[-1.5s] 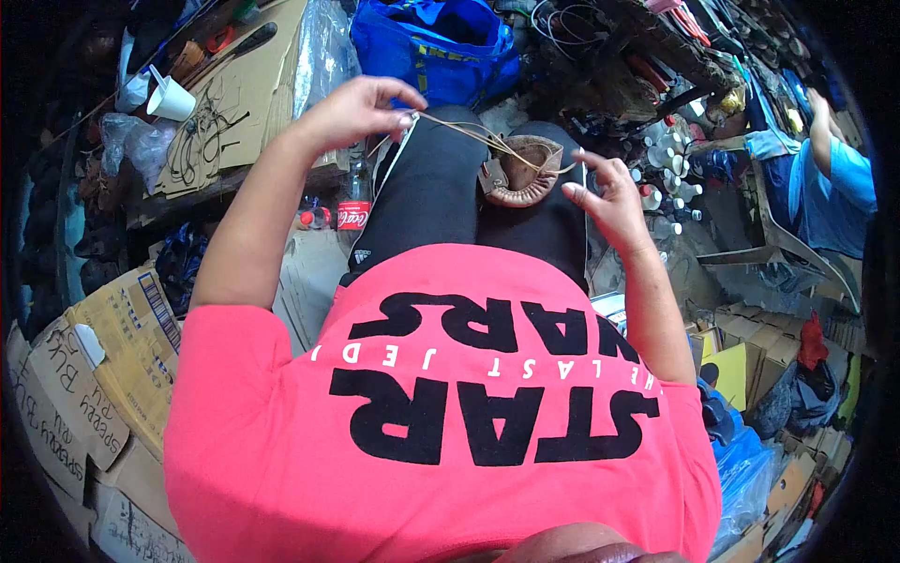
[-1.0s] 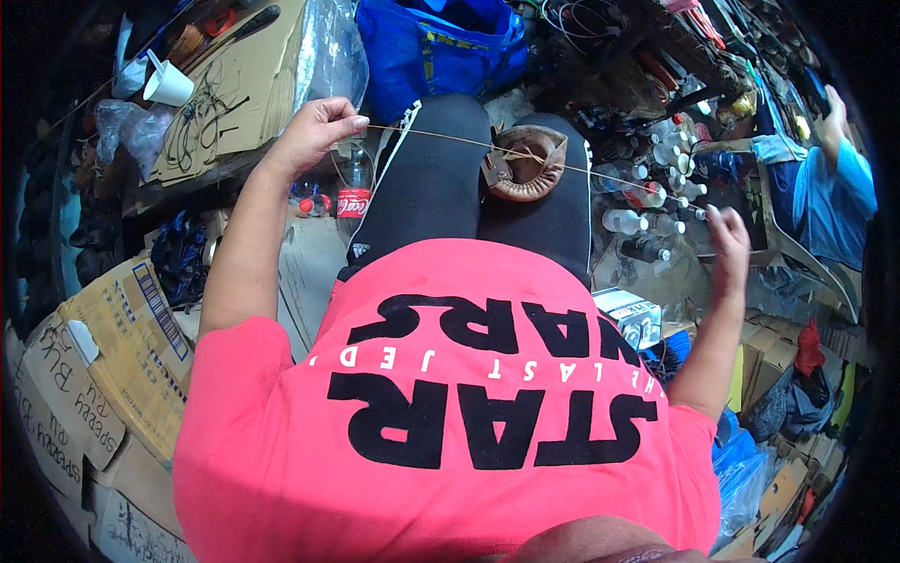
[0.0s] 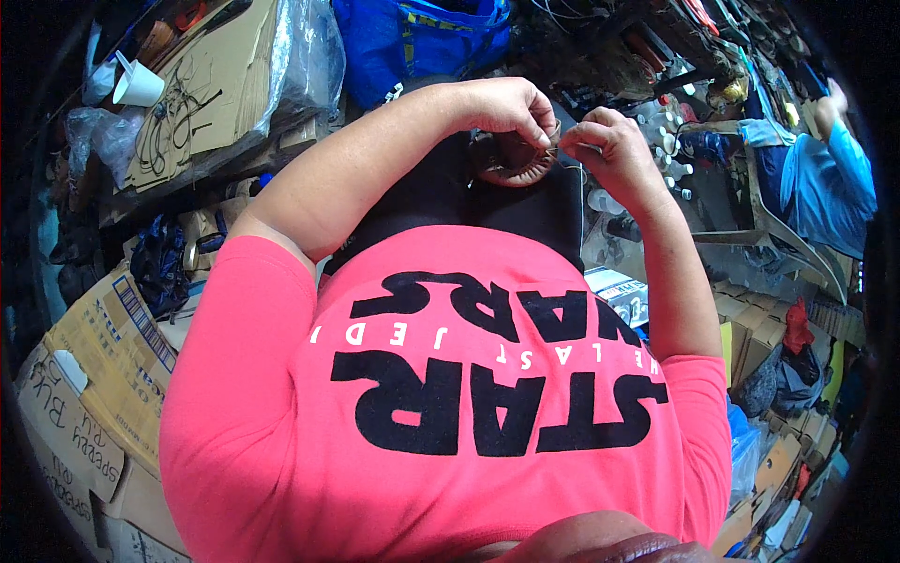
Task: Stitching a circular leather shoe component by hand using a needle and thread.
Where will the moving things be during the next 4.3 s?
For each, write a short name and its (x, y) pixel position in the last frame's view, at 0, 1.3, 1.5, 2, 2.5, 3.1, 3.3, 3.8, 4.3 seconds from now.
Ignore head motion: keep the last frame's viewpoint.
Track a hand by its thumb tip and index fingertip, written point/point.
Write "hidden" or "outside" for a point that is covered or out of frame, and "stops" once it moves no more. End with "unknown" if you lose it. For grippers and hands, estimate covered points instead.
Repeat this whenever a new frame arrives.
tan thread with needles: (557, 144) (545, 157) (543, 151) (572, 139) (511, 106) (486, 118) (530, 137) (572, 168) (556, 150)
left hand: (545, 150)/(543, 144) (527, 156)/(551, 153) (534, 150)/(550, 145) (468, 143)/(486, 122) (465, 61)/(461, 67) (341, 59)/(351, 28) (510, 98)/(516, 81) (553, 138)/(550, 136) (532, 137)/(554, 138)
right hand: (576, 148)/(569, 141) (572, 166)/(560, 160) (559, 157)/(553, 149) (619, 116)/(595, 119) (626, 132)/(617, 158) (650, 225)/(652, 207) (593, 146)/(592, 146) (608, 179)/(602, 164) (575, 164)/(569, 152)

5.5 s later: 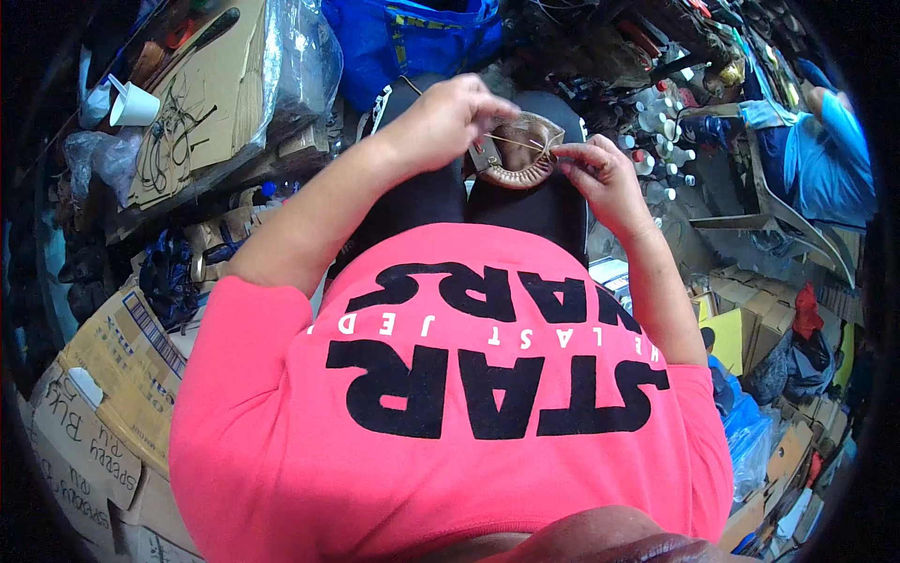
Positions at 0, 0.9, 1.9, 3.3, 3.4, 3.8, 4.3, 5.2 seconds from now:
tan thread with needles: (523, 144) (542, 153) (543, 150) (570, 167) (499, 133) (514, 138) (553, 142) (546, 153)
left hand: (474, 121)/(514, 116) (504, 148)/(526, 148) (517, 136)/(515, 133) (569, 132)/(557, 144) (552, 207)/(530, 213) (92, 163)/(83, 164) (537, 139)/(541, 121) (526, 154)/(547, 149)
right hand: (567, 168)/(558, 152) (566, 165)/(552, 154) (556, 154)/(560, 148) (602, 67)/(575, 74) (548, 117)/(545, 138) (748, 259)/(748, 254) (572, 142)/(566, 131) (573, 161)/(557, 152)

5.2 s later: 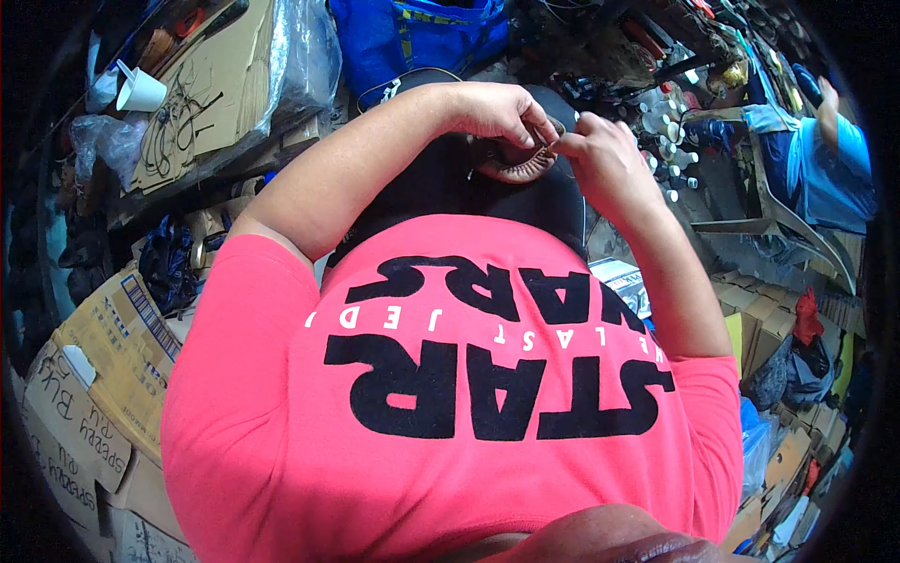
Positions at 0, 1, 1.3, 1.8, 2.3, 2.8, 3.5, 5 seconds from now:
tan thread with needles: (550, 148) (563, 164) (497, 111) (536, 109) (525, 125) (568, 171) (562, 154) (555, 159)
left hand: (530, 148)/(551, 144) (490, 151)/(504, 127) (447, 80)/(450, 71) (470, 39)/(457, 75) (449, 68)/(459, 50) (557, 145)/(553, 139) (537, 135)/(553, 134) (550, 148)/(559, 150)
right hand: (576, 156)/(561, 147) (576, 150)/(566, 145) (568, 145)/(575, 141) (636, 124)/(631, 155) (645, 150)/(642, 136) (577, 179)/(596, 191) (588, 171)/(576, 157) (577, 175)/(566, 160)

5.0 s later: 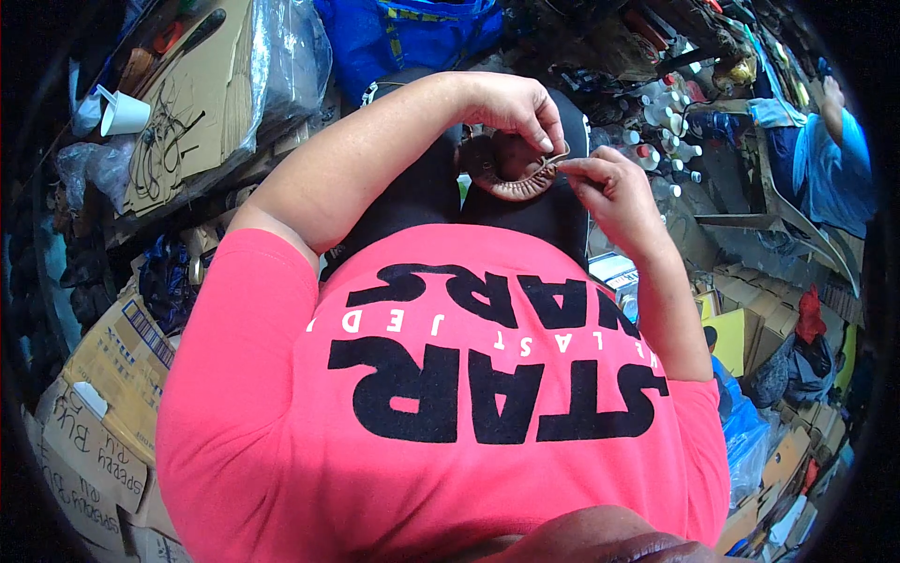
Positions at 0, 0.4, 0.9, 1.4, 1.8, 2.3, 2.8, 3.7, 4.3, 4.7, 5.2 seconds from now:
tan thread with needles: (553, 165) (554, 164) (554, 164) (537, 154) (536, 155) (540, 157) (542, 158) (543, 160) (543, 160) (542, 153) (573, 162)
left hand: (548, 153)/(557, 154) (541, 152)/(553, 149) (529, 152)/(546, 148) (503, 142)/(497, 120) (467, 140)/(502, 137) (505, 149)/(523, 144) (509, 151)/(525, 148) (500, 160)/(527, 153) (529, 160)/(533, 152) (509, 149)/(507, 143) (524, 151)/(524, 144)
right hand: (576, 182)/(564, 166) (572, 172)/(559, 160) (572, 173)/(563, 161) (566, 172)/(556, 157) (565, 192)/(554, 165) (571, 175)/(556, 159) (573, 173)/(554, 159) (565, 182)/(551, 161) (554, 168)/(548, 159) (568, 163)/(570, 163) (614, 135)/(616, 129)

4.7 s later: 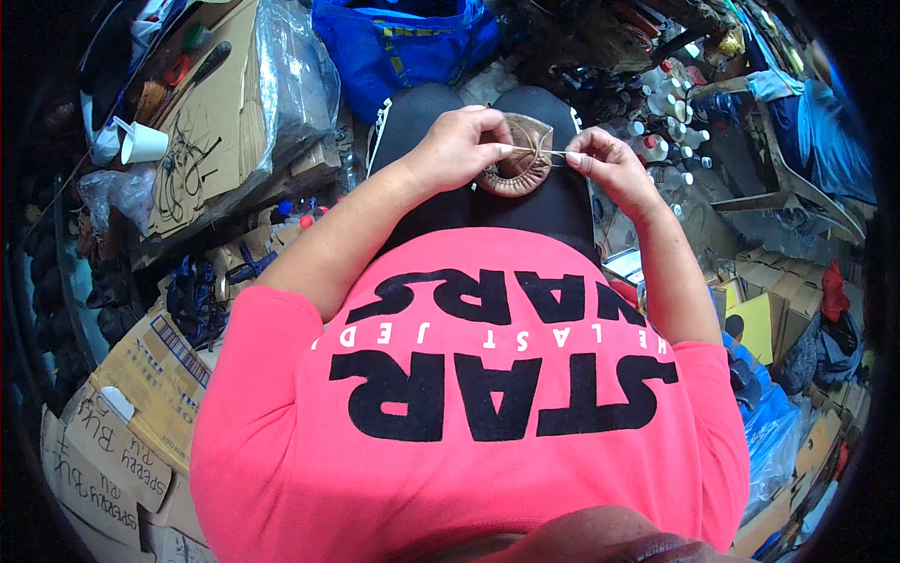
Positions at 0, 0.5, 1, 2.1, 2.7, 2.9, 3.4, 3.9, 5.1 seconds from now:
tan thread with needles: (541, 151) (572, 155) (513, 147) (514, 140) (557, 154) (557, 161) (545, 156) (561, 145) (563, 123)
left hand: (509, 150)/(507, 145) (523, 150)/(523, 144) (417, 142)/(419, 142) (205, 148)/(198, 133) (534, 148)/(531, 140) (536, 146)/(536, 145) (521, 159)/(545, 152) (502, 146)/(506, 129) (455, 49)/(478, 91)
right hand: (568, 157)/(570, 157) (611, 124)/(612, 119) (606, 164)/(607, 163) (723, 244)/(721, 236) (567, 147)/(561, 139) (559, 158)/(556, 148) (568, 157)/(555, 150) (585, 136)/(569, 138) (623, 117)/(606, 120)

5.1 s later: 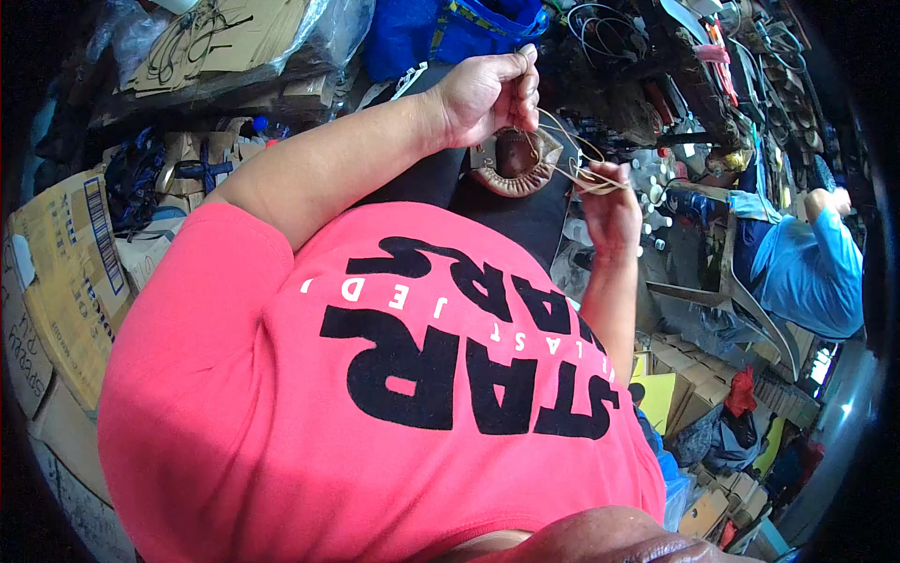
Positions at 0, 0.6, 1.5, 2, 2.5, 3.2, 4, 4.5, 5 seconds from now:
brown leather shoe piece: (515, 159) (515, 159) (515, 159) (524, 166) (510, 173) (512, 169) (511, 169) (509, 172) (509, 178)
tan thread with needles: (568, 155) (557, 142) (526, 140) (479, 102) (550, 209) (547, 174) (546, 173) (540, 179) (539, 189)
left hand: (527, 48)/(528, 91) (532, 50)/(525, 95) (453, 123)/(465, 102) (483, 195)/(494, 177) (546, 165)/(540, 153) (539, 160)/(546, 161) (534, 159)/(546, 164) (538, 166)/(548, 172) (534, 175)/(543, 175)
right hand: (621, 174)/(604, 170) (564, 168)/(567, 163) (601, 159)/(600, 138) (539, 161)/(544, 176) (585, 202)/(579, 208) (562, 192)/(558, 179) (563, 191)/(559, 180) (547, 199)/(548, 187) (550, 211)/(547, 193)

